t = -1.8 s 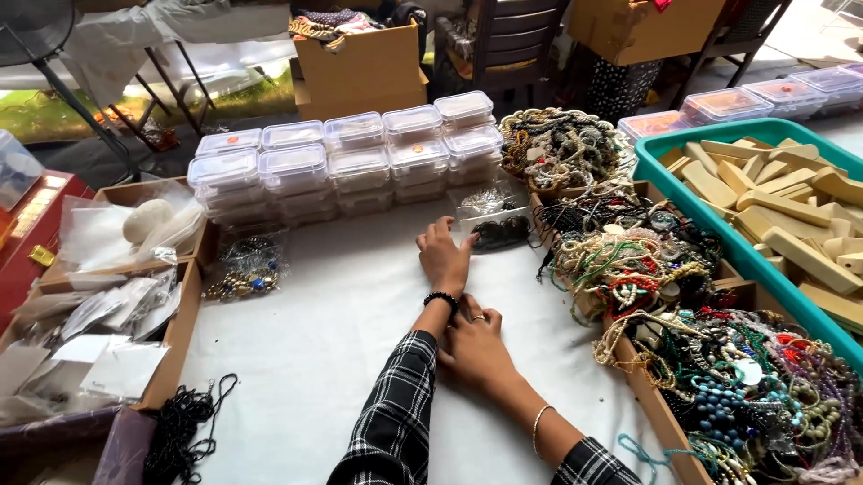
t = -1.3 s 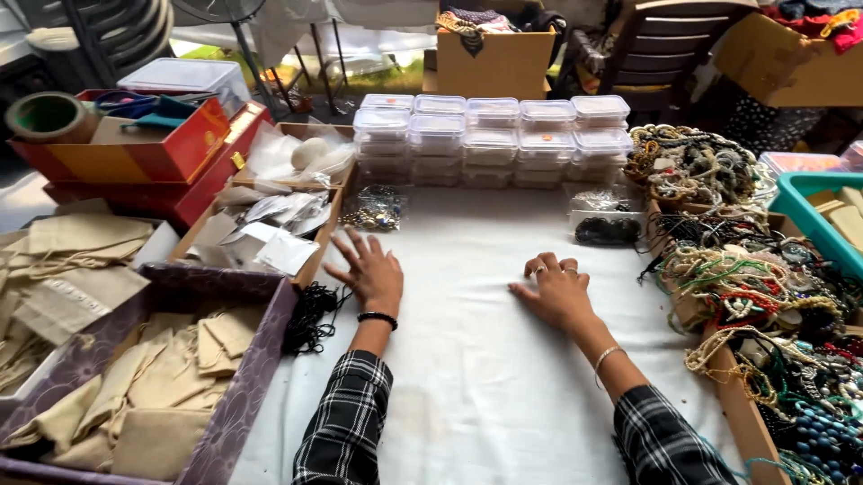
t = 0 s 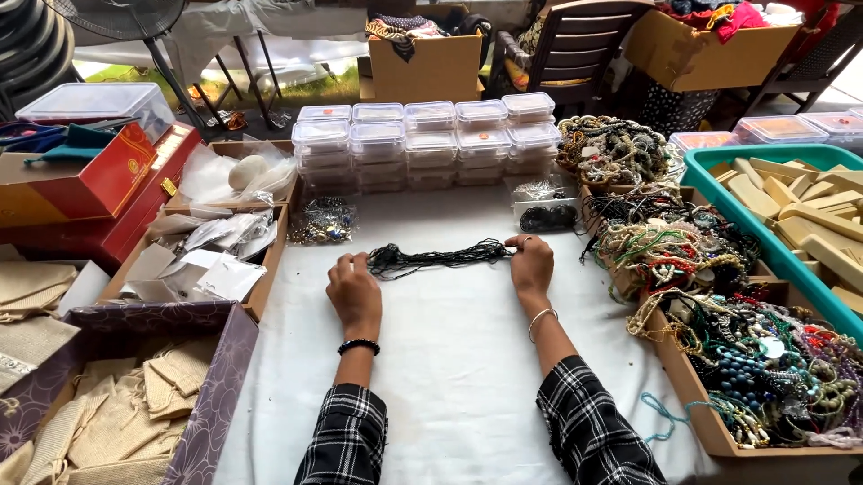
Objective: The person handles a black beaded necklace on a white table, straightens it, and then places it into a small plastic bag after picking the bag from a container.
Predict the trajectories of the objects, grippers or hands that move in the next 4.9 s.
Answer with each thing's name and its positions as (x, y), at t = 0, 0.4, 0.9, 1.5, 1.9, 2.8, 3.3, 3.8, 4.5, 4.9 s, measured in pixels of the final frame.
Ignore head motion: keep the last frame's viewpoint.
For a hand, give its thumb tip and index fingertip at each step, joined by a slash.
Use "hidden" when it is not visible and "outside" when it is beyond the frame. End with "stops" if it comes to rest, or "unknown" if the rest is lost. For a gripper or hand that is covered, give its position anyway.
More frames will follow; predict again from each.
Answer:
black multi-strand beaded necklace: (438, 257) (443, 258) (461, 263) (462, 271) (465, 272) (468, 272) (452, 269) (434, 272) (447, 274) (453, 274)
left hand: (372, 277)/(369, 256) (409, 278)/(405, 264) (349, 275)/(349, 260) (393, 263)/(394, 269) (384, 255)/(382, 247) (410, 275)/(400, 273) (354, 254)/(357, 254) (332, 262)/(325, 258) (328, 259)/(315, 260) (346, 270)/(335, 282)
right hand: (519, 247)/(506, 243) (486, 264)/(485, 250) (549, 255)/(540, 235) (529, 244)/(533, 239) (538, 246)/(540, 233) (538, 240)/(533, 250) (570, 238)/(558, 235) (515, 268)/(520, 266) (562, 235)/(557, 249) (574, 228)/(572, 259)

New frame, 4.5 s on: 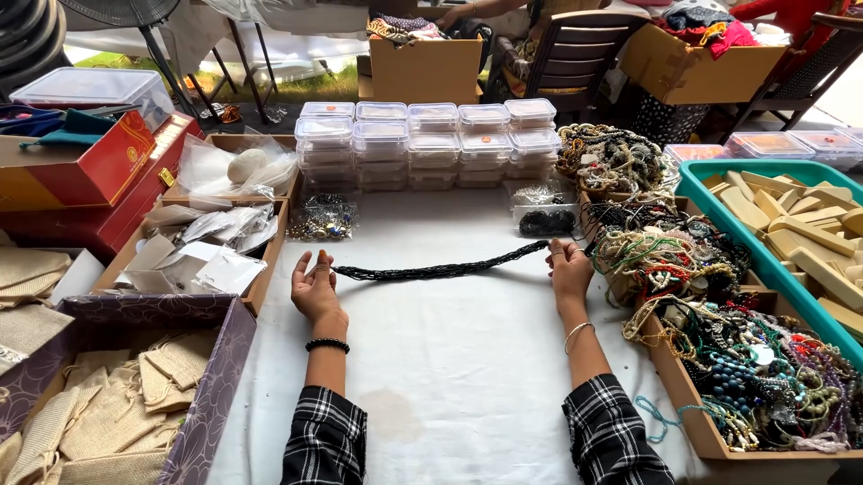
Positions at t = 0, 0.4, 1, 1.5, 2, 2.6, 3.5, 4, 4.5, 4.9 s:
left hand: (322, 253)/(308, 253) (340, 265)/(328, 277) (347, 278)/(340, 287) (328, 249)/(341, 255) (380, 280)/(381, 247) (339, 279)/(352, 253) (361, 280)/(368, 266) (332, 280)/(333, 272) (324, 274)/(320, 278) (312, 253)/(312, 288)
right hand: (556, 236)/(550, 250) (567, 229)/(564, 260) (568, 235)/(556, 238) (562, 234)/(550, 229) (523, 261)/(527, 236) (532, 245)/(532, 239) (530, 264)/(524, 249) (533, 266)/(536, 264) (554, 247)/(551, 260) (571, 237)/(562, 253)

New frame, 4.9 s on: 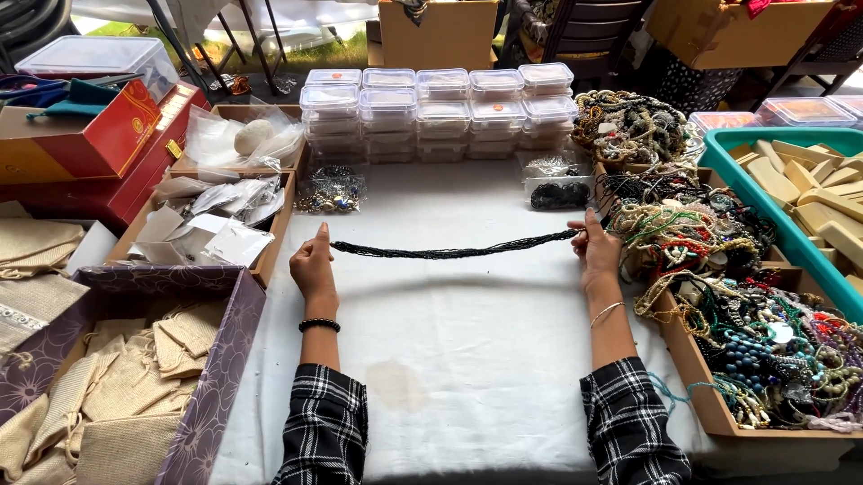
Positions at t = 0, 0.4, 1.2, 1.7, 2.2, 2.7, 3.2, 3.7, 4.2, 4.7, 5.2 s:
left hand: (322, 228)/(323, 263) (323, 228)/(342, 223) (355, 236)/(350, 231) (333, 226)/(333, 257) (343, 231)/(356, 244) (361, 239)/(360, 234) (349, 234)/(339, 242) (354, 236)/(352, 231) stops
right hand: (588, 211)/(578, 228) (576, 217)/(566, 211) (575, 220)/(579, 220) (581, 218)/(578, 223) (563, 225)/(568, 210) (570, 220)/(572, 214) (563, 222)/(564, 223) (558, 225)/(560, 213) (557, 224)/(564, 217) stops

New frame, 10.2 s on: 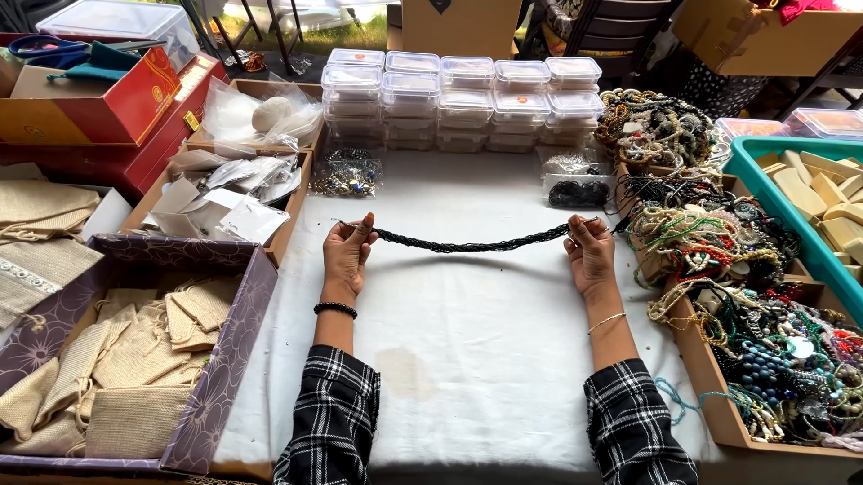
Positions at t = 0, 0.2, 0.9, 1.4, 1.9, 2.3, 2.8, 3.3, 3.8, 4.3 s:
left hand: (370, 216)/(360, 223) (346, 213)/(351, 223) (348, 224)/(339, 204) (352, 227)/(357, 211) (361, 236)/(370, 227) (372, 241)/(374, 232) (362, 229)/(358, 235) (365, 236)/(363, 234) (349, 219)/(347, 245) (364, 234)/(344, 245)

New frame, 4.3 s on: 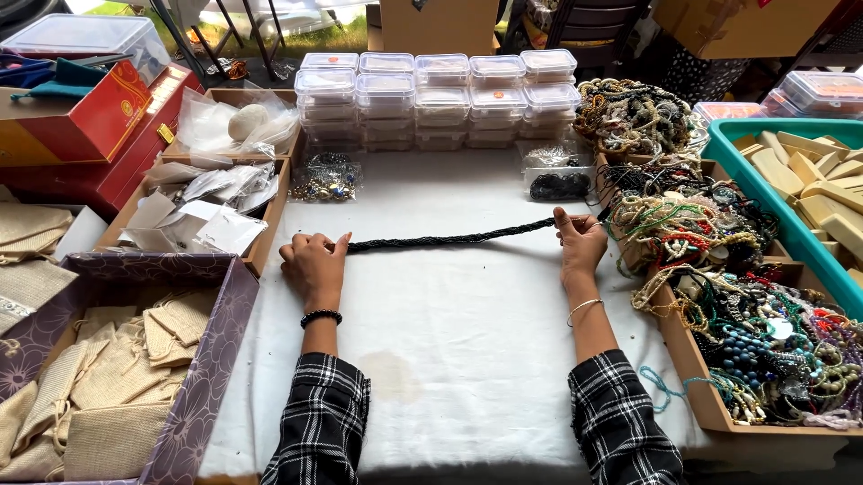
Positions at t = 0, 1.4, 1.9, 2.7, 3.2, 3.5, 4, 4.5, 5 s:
black multi-strand beaded necklace: (453, 240) (458, 235) (449, 237) (451, 250) (451, 248) (448, 246) (441, 253) (446, 245) (446, 244)
left hand: (350, 240)/(331, 252) (341, 226)/(351, 215) (350, 217)/(336, 244) (369, 256)/(339, 250) (351, 248)/(348, 262) (344, 237)/(341, 267) (324, 223)/(336, 260) (304, 220)/(340, 233) (338, 237)/(339, 247)
right hand: (556, 206)/(566, 220) (553, 207)/(563, 219) (550, 208)/(560, 221) (551, 209)/(561, 221) (550, 211)/(561, 225) (547, 210)/(561, 230) (540, 213)/(563, 240) (542, 210)/(561, 242) (550, 219)/(557, 244)

